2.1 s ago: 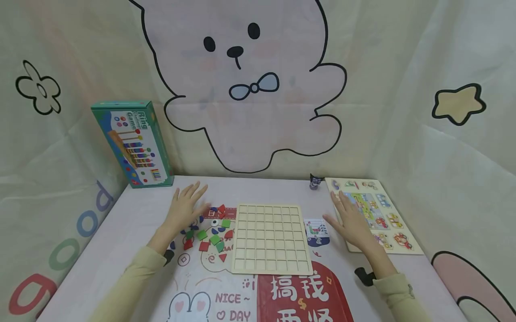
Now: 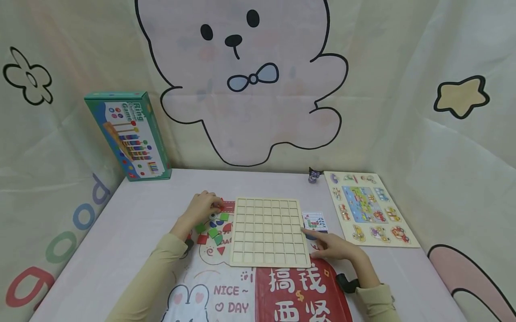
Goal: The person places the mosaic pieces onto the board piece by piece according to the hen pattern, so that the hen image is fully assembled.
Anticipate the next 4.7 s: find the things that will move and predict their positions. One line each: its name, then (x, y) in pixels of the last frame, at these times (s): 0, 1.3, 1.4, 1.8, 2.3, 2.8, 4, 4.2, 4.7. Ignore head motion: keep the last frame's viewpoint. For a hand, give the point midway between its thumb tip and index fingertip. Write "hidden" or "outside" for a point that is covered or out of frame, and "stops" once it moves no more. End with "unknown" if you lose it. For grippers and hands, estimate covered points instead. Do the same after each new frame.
red triangle mosaic piece: (219, 207) (221, 208) (221, 208) (227, 208) (235, 211) (240, 216) stops
left hand: (225, 209) (226, 211) (226, 210) (232, 210) (241, 214) (246, 219) (246, 217) (241, 214) (226, 212)

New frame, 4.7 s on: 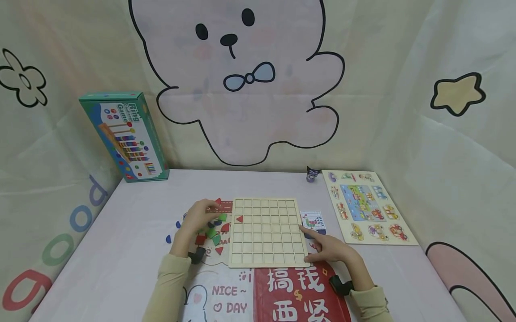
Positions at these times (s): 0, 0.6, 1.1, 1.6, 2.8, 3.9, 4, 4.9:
white eye mosaic piece: hidden (210, 216) (211, 215) (217, 213) (242, 217) (244, 218) (244, 218) (248, 218)
left hand: (223, 212) (216, 217) (218, 217) (222, 214) (248, 219) (246, 219) (247, 220) (251, 219)

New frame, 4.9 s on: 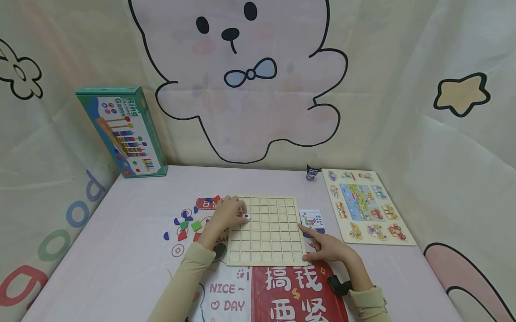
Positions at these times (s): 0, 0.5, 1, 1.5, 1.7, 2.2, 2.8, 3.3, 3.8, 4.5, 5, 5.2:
red quarter-circle mosaic piece: (216, 199) (216, 199) (216, 199) (216, 199) (216, 199) (216, 199) (217, 199) (218, 201) (218, 201) (221, 202) (229, 201) (233, 201)
left hand: (250, 217) (251, 217) (240, 210) (229, 206) (226, 203) (221, 200) (223, 201) (223, 202) (222, 203) (226, 204) (235, 203) (239, 204)

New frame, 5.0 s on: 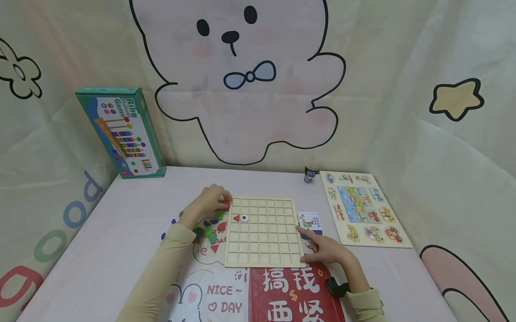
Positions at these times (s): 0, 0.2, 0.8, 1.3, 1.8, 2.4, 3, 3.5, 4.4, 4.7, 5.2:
red quarter-circle mosaic piece: (227, 202) (231, 202) (239, 205) (239, 206) (239, 206) (243, 208) stops
left hand: (233, 205) (237, 205) (244, 208) (244, 207) (244, 206) (248, 207) (249, 209) (248, 208) (227, 213) (222, 214) (221, 215)

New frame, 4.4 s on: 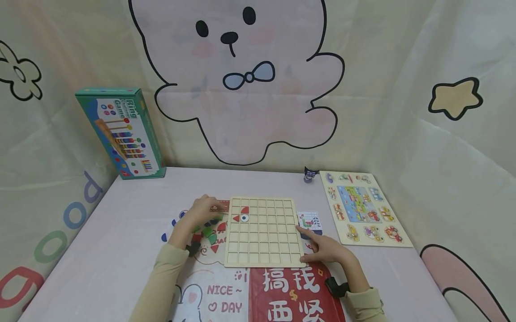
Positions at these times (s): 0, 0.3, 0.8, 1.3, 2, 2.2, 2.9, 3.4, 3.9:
green square mosaic piece: (219, 216) (219, 216) (219, 216) (219, 215) (226, 218) (230, 220) (239, 227) (243, 227) (244, 228)
left hand: (227, 214) (222, 214) (221, 216) (221, 215) (228, 218) (232, 221) (242, 228) (246, 228) (247, 228)

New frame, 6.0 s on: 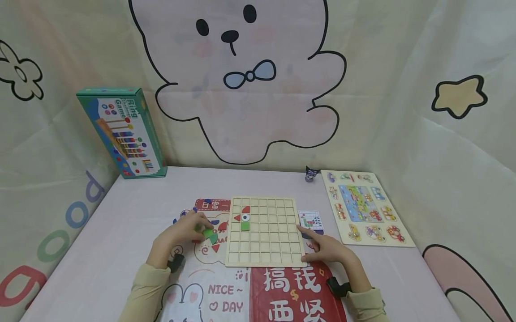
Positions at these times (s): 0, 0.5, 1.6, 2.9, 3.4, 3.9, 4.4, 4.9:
green square mosaic piece: (209, 233) (208, 233) (222, 230) (243, 235) stops
left hand: (213, 235) (211, 237) (227, 232) (249, 238) (251, 238) (239, 234) (221, 231) (200, 230)

